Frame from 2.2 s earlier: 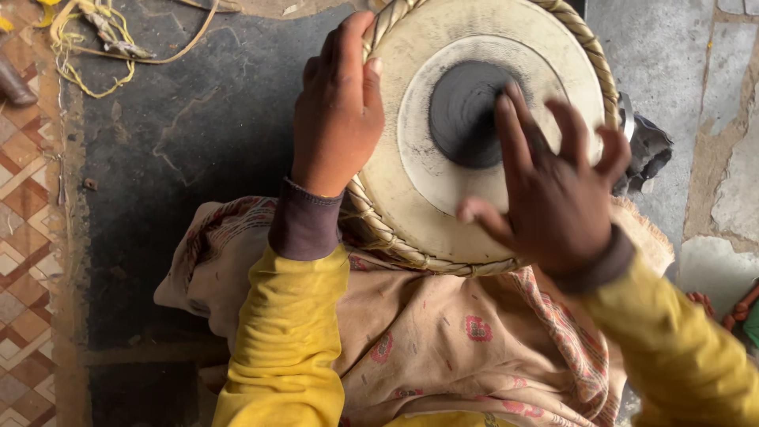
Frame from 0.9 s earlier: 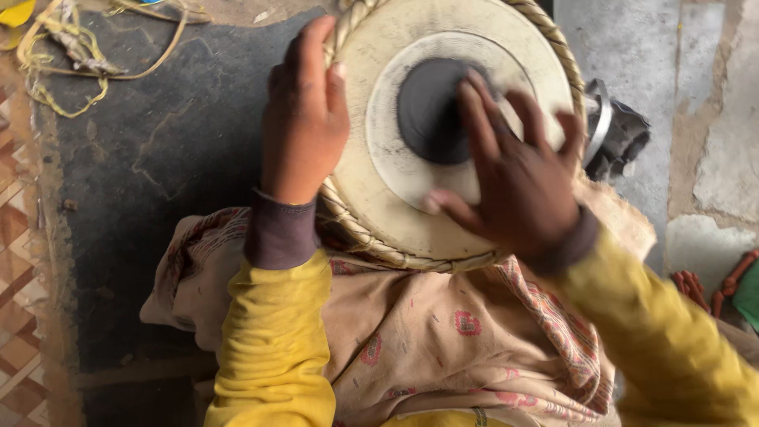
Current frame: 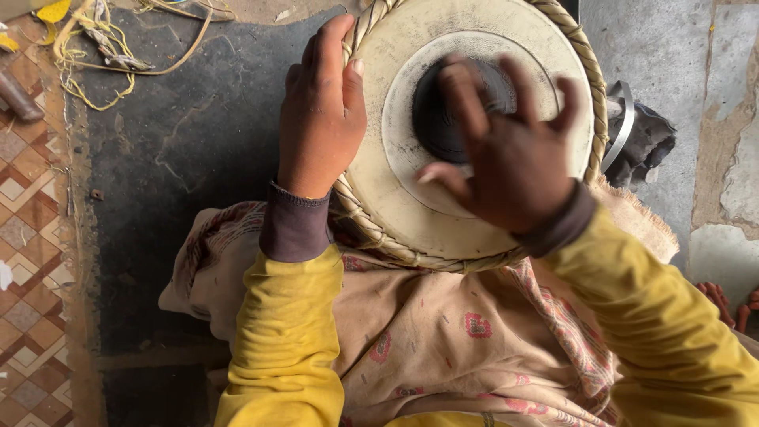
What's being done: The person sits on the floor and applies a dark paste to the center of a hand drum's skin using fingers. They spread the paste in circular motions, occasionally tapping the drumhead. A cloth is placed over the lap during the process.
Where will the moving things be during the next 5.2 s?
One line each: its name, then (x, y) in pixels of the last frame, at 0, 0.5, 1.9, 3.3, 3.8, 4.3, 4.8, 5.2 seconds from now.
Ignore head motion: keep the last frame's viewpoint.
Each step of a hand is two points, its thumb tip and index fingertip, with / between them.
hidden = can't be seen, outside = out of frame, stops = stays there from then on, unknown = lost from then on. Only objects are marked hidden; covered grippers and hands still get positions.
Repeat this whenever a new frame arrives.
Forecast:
tabla drum with braided rim: (466, 122) (447, 117) (367, 132) (456, 111) (470, 122) (476, 126) stops
left hand: (356, 64)/(348, 17) (313, 60)/(313, 24) (183, 106)/(205, 91) (338, 82)/(324, 47) (405, 56)/outside (406, 69)/(379, 4) stops
right hand: (417, 188)/(462, 89) (700, 236)/(740, 207) (566, 177)/(571, 157) (570, 167)/(665, 131) (496, 194)/(521, 119) (457, 247)/(451, 166) (459, 289)/(462, 164) (458, 275)/(469, 155)

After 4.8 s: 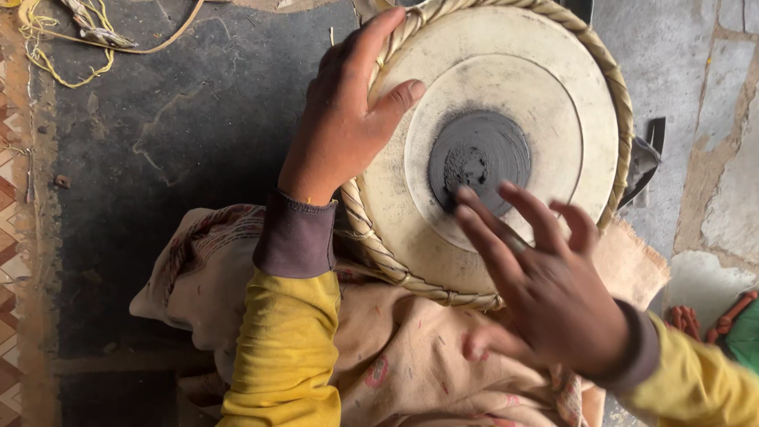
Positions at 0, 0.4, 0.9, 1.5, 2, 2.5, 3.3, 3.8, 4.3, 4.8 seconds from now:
left hand: (420, 87)/(398, 10) (421, 87)/(397, 12) (416, 86)/(395, 11) (416, 86)/(395, 12) (411, 86)/(393, 11) (408, 83)/(387, 8) (407, 88)/(384, 22) (409, 87)/(385, 16) (404, 90)/(381, 19) (407, 83)/(383, 17)
right hand: (461, 328)/(472, 193) (462, 314)/(480, 184) (437, 303)/(467, 174) (419, 274)/(446, 162) (429, 264)/(461, 154) (430, 251)/(463, 146) (444, 287)/(480, 162) (434, 289)/(473, 163) (430, 292)/(468, 170) (469, 256)/(525, 157)

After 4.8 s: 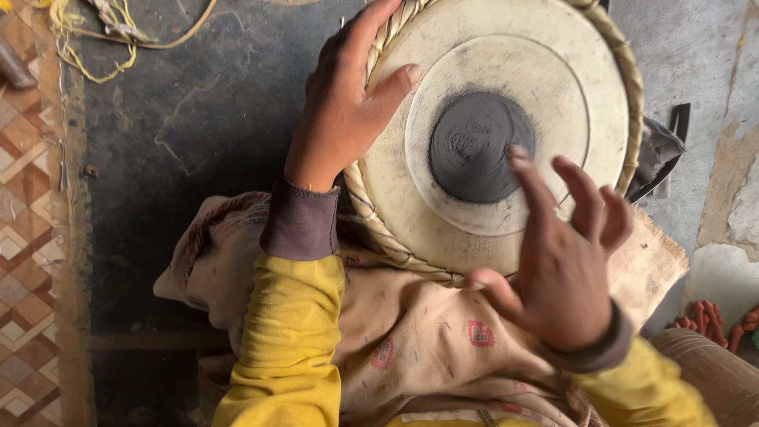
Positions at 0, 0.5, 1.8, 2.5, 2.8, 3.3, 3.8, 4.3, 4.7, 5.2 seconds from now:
tabla drum with braided rim: (495, 134) (480, 132) (484, 131) (487, 132) (487, 128) (488, 129) (480, 126) (485, 128) (486, 130) (489, 137)
left hand: (414, 72)/(390, 5) (363, 70)/(324, 28) (409, 86)/(372, 34) (381, 57)/(373, 33) (380, 56)/(371, 26) (378, 56)/(369, 17) (361, 66)/(348, 50) (400, 72)/(365, 7) (395, 84)/(364, 13) (360, 79)/(364, 24)
right hand: (475, 243)/(532, 143) (526, 175)/(581, 100) (446, 266)/(486, 142) (453, 276)/(478, 162) (448, 235)/(472, 137) (451, 227)/(474, 141) (537, 201)/(599, 140) (504, 257)/(495, 165) (476, 259)/(488, 149) (455, 267)/(477, 144)

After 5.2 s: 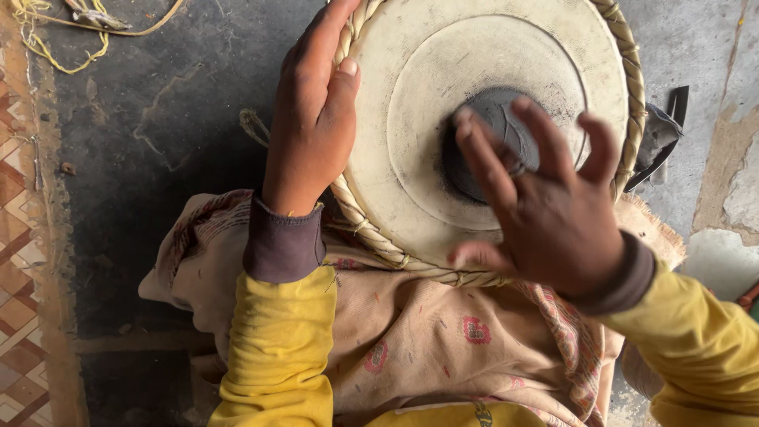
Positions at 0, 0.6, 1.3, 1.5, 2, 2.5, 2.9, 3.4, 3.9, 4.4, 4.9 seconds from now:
left hand: (348, 64)/(351, 4) (346, 63)/(352, 8) (348, 61)/(351, 4) (361, 82)/(345, 16) (380, 75)/outside (383, 78)/(352, 6) (380, 77)/(353, 7) (378, 76)/(352, 6) (374, 76)/(352, 11) (368, 116)/(324, 126) (385, 72)/outside
right hand: (451, 262)/(473, 133) (454, 248)/(499, 118) (493, 258)/(542, 145) (572, 209)/(674, 158) (490, 231)/(500, 145) (469, 244)/(506, 112) (453, 245)/(498, 102) (446, 234)/(511, 105) (451, 218)/(521, 108) (553, 175)/(683, 101) (499, 224)/(505, 125)

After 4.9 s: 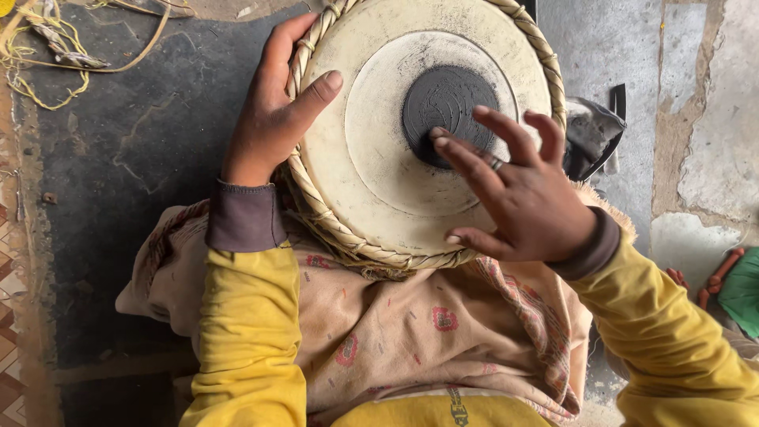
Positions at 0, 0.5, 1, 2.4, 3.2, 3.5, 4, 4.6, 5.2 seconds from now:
left hand: (334, 85)/(312, 21) (339, 92)/(318, 26) (339, 93)/(317, 27) (321, 95)/(282, 24) (306, 97)/(263, 109) (314, 85)/(279, 24) (313, 92)/(285, 33) (310, 88)/(282, 30) (307, 87)/(280, 31)
right hand: (453, 214)/(447, 123) (432, 207)/(464, 97) (422, 205)/(464, 100) (404, 194)/(415, 91) (534, 85)/(600, 22) (459, 148)/(469, 71) (389, 208)/(414, 94) (367, 197)/(418, 81) (365, 238)/(424, 139)

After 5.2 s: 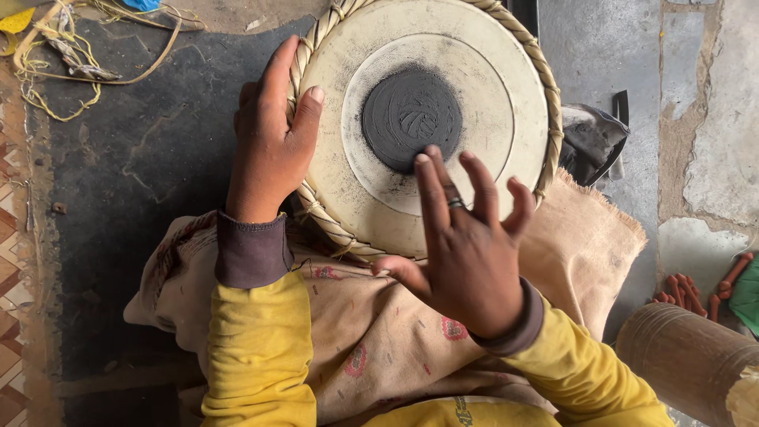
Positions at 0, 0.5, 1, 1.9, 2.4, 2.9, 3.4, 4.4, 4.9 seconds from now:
tabla drum with braided rim: (425, 125) (426, 126) (422, 123) (420, 109) (431, 123) (438, 149) (432, 145) (423, 138) (428, 143)
left hand: (317, 96)/(291, 42) (317, 99)/(292, 43) (312, 97)/(288, 43) (326, 91)/(273, 56) (359, 96)/(304, 23) (384, 146)/(306, 43) (379, 137)/(287, 37) (395, 104)/(324, 28) (274, 78)/(265, 72)
right hand: (376, 243)/(433, 144) (383, 197)/(448, 103) (372, 240)/(420, 146) (555, 78)/(634, 29) (568, 66)/(627, 9) (531, 82)/outside (523, 91)/outside (523, 94)/outside (527, 98)/(586, 1)

